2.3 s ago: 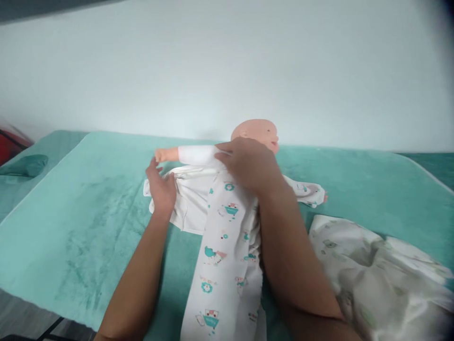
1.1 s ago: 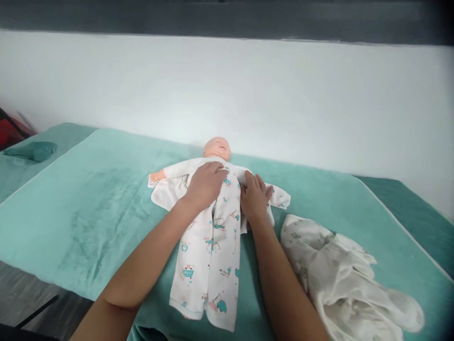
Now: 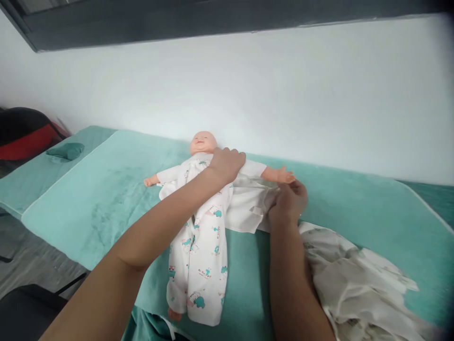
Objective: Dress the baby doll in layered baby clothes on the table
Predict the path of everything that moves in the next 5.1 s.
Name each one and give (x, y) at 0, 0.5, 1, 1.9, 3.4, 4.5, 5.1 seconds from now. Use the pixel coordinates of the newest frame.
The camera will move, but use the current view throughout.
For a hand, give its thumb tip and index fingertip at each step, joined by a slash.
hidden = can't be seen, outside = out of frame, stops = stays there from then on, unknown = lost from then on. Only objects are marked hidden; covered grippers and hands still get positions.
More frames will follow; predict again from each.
white baby pants with teal prints: (201, 242) (205, 239) (204, 250) (205, 250) (203, 253) outside hidden
white baby shirt with teal prints: (248, 204) (257, 211) stops
left hand: (230, 168)/(238, 161) (215, 171)/(210, 163) (220, 183)/(212, 185) (193, 212)/(196, 210) (186, 264)/(184, 244) outside unknown
right hand: (284, 183)/(288, 180) (229, 180)/(229, 171) (216, 187)/(222, 186) (223, 224)/(233, 229) (216, 284)/(223, 268) unknown

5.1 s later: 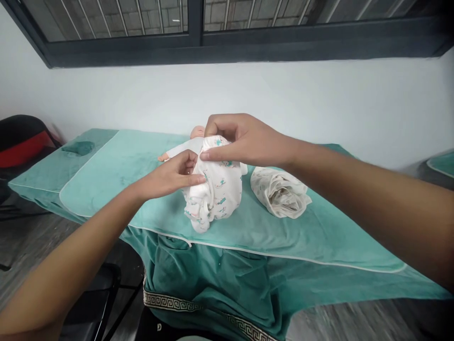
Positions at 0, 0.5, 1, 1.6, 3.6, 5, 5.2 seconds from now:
baby doll: (192, 146) (192, 146) (192, 146) (195, 148) (153, 145) stops
white baby pants with teal prints: (214, 185) (189, 168) (175, 193) (175, 191) (199, 192) (82, 276) (74, 290)
white baby shirt with teal prints: (232, 164) (232, 164) (232, 164) (232, 164) (191, 180) hidden hidden
left hand: (207, 175)/(200, 166) (170, 121)/(167, 122) (178, 179)/(175, 165) (190, 151)/(193, 153) (194, 195)/(185, 176) (129, 272)/(115, 255) (153, 243)/(149, 233)
right hand: (201, 151)/(211, 148) (191, 139)/(210, 146) (176, 165)/(176, 158) (198, 132)/(202, 134) unknown

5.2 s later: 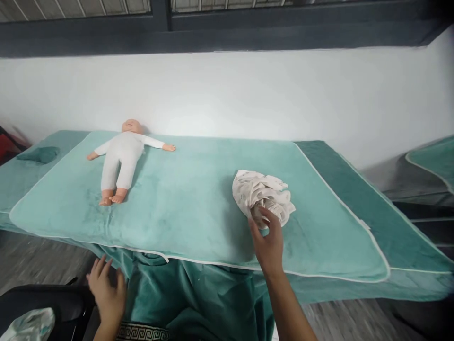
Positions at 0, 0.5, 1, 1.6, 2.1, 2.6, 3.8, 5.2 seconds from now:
cream baby shirt with faint prints: (265, 199) (264, 193) (254, 176) (189, 201) (173, 193) (172, 187) (177, 194) (194, 186)
cream baby pants with faint prints: (250, 186) (252, 186) (256, 156) (247, 181) (248, 185) hidden (290, 222) (290, 222)
left hand: (121, 270)/(116, 259) (179, 204)/(184, 200) (183, 202)/(184, 200) (160, 194)/(161, 187) (149, 171)/(157, 168) (148, 161)/(160, 161) (159, 166)/(169, 167) (154, 159)/(153, 157)
right hand: (250, 219)/(257, 209) (251, 200)/(256, 204) (273, 136)/(269, 136) (209, 201)/(205, 191) (232, 196)/(233, 179) unknown

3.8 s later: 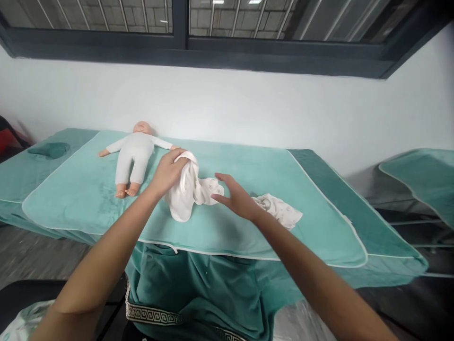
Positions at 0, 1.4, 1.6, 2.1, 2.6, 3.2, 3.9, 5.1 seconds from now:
cream baby shirt with faint prints: (190, 187) (197, 177) (195, 179) (197, 176) (202, 176) (205, 172) (203, 174) (205, 170)
left hand: (187, 156)/(193, 158) (173, 154)/(170, 152) (180, 161)/(182, 155) (189, 161)/(190, 155) stops
right hand: (217, 193)/(216, 174) (231, 158)/(233, 156) (221, 159)/(220, 153) (206, 163)/(206, 158) (223, 161)/(225, 162) (237, 151)/(238, 152) (228, 173)/(231, 173) (230, 167)/(234, 167)

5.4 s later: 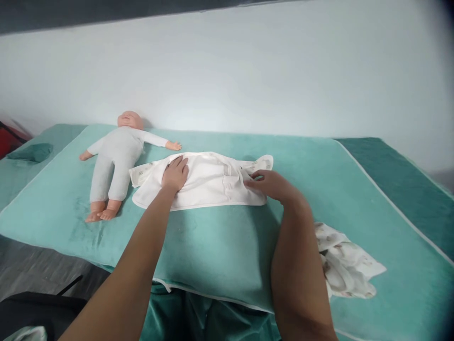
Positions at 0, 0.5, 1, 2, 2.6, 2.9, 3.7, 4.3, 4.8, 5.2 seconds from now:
left hand: (185, 166)/(188, 159) (185, 166)/(188, 159) (185, 166)/(188, 159) (185, 167)/(188, 160) (184, 166)/(187, 159) (184, 166)/(187, 159) (178, 168)/(184, 162) (177, 212)/(183, 210) (158, 200)/(162, 194) (140, 188)/(142, 178)
right hand: (247, 178)/(251, 178) (267, 150)/(269, 149) (249, 156)/(252, 147) (222, 203)/(219, 187) (231, 199)/(234, 206) (234, 193)/(242, 205) (189, 175)/(192, 164) (192, 176)/(195, 168) (190, 181)/(195, 169) (167, 203)/(165, 188)

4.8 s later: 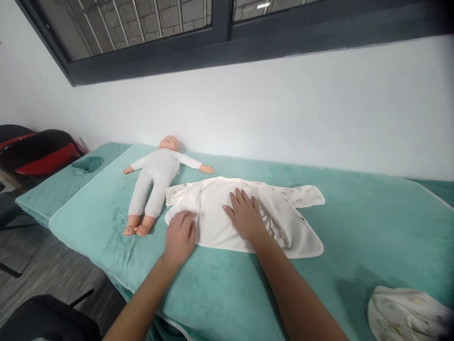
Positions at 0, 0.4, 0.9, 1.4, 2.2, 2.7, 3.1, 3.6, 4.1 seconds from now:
baby doll: (160, 169) (160, 169) (158, 170) (160, 168) (245, 204) (245, 202) (245, 204) (250, 203) (247, 207)
cream baby shirt with faint prints: (238, 216) (241, 215) (226, 217) (226, 217) (226, 217) (226, 217) (206, 218) (207, 215) (208, 214)
left hand: (192, 221)/(196, 215) (175, 206)/(177, 196) (145, 177)/(149, 178) (146, 174)/(154, 172) (235, 216)/(233, 206) (225, 218)/(224, 209) (194, 189)/(191, 188) (185, 185)/(186, 190) (203, 194)/(202, 190)
right hand: (225, 206)/(230, 194) (203, 228)/(199, 210) (175, 150)/(183, 152) (165, 144)/(167, 144) (250, 164)/(260, 153) (200, 191)/(203, 187) (204, 184)/(205, 180) (206, 185)/(210, 185) (222, 172)/(218, 171)

